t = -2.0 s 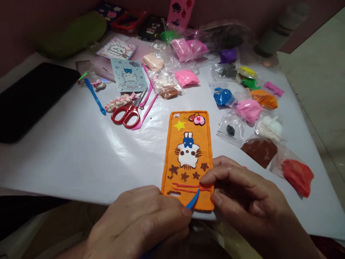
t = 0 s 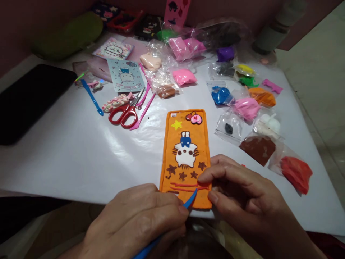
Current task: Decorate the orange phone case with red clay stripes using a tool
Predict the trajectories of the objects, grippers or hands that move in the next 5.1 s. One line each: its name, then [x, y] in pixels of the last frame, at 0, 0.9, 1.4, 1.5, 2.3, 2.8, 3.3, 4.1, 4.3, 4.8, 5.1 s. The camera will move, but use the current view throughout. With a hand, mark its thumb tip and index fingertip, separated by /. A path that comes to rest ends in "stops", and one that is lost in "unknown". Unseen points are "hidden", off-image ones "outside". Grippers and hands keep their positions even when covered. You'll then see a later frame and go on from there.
blue plastic sculpting tool: [164, 233] [164, 233] [165, 233] [164, 234] [172, 234] [177, 234] [174, 231] stops
left hand: [176, 225]/[176, 223] [177, 230]/[187, 222] [179, 230]/[183, 227] [178, 229]/[182, 226] unknown
right hand: [213, 185]/[201, 187] [214, 188]/[203, 190] [214, 188]/[202, 188] [214, 187]/[203, 187] [214, 187]/[198, 182] [215, 187]/[199, 182] [215, 189]/[198, 179] [212, 189]/[199, 169] stops

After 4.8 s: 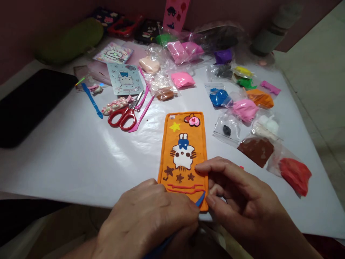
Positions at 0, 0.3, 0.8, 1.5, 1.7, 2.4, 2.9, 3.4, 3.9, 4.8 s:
left hand: [193, 226]/[197, 234] [188, 216]/[195, 223] [186, 217]/[193, 225] [187, 216]/[195, 223] [188, 218]/[196, 222] [186, 216]/[193, 224] [185, 213]/[191, 222] [187, 217]/[188, 226] [185, 213]/[190, 230] [190, 205]/[186, 236]
right hand: [210, 189]/[196, 169] [210, 190]/[198, 171] [210, 191]/[197, 173] [209, 190]/[198, 171] [209, 192]/[198, 172] [211, 192]/[199, 173] [209, 191]/[199, 176] stops

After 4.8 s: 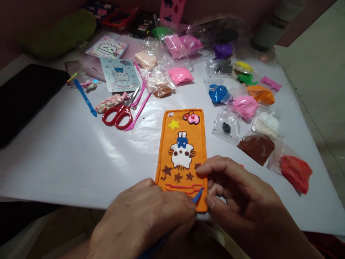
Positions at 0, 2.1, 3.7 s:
blue plastic sculpting tool: [169, 235] [169, 235] [197, 204]
left hand: [189, 207]/[185, 237] [191, 210]/[178, 233] [186, 223]/[193, 230]

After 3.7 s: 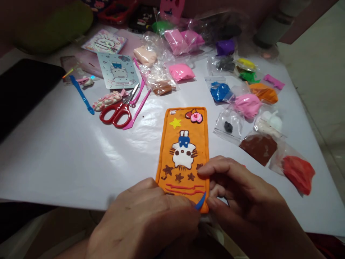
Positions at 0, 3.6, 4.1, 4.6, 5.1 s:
orange decorated phone case: [183, 158] [184, 159] [198, 154] [169, 212] [184, 213]
blue plastic sculpting tool: [198, 206] hidden [84, 214] hidden hidden
right hand: [212, 192]/[200, 176] [211, 196]/[204, 177] [217, 194]/[228, 166] [219, 214]/[223, 174] [227, 203]/[228, 176]

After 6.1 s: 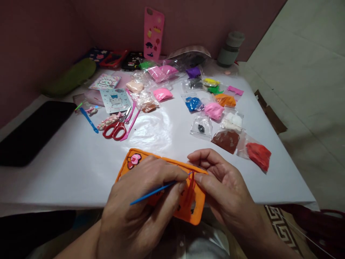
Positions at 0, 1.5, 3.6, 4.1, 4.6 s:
orange decorated phone case: [164, 183] [164, 181] hidden [167, 171] [167, 168]
blue plastic sculpting tool: [158, 190] [158, 195] [191, 195] [181, 195] [163, 197]
left hand: [176, 181]/[195, 179] [175, 185]/[192, 185] [169, 196]/[167, 198] unknown

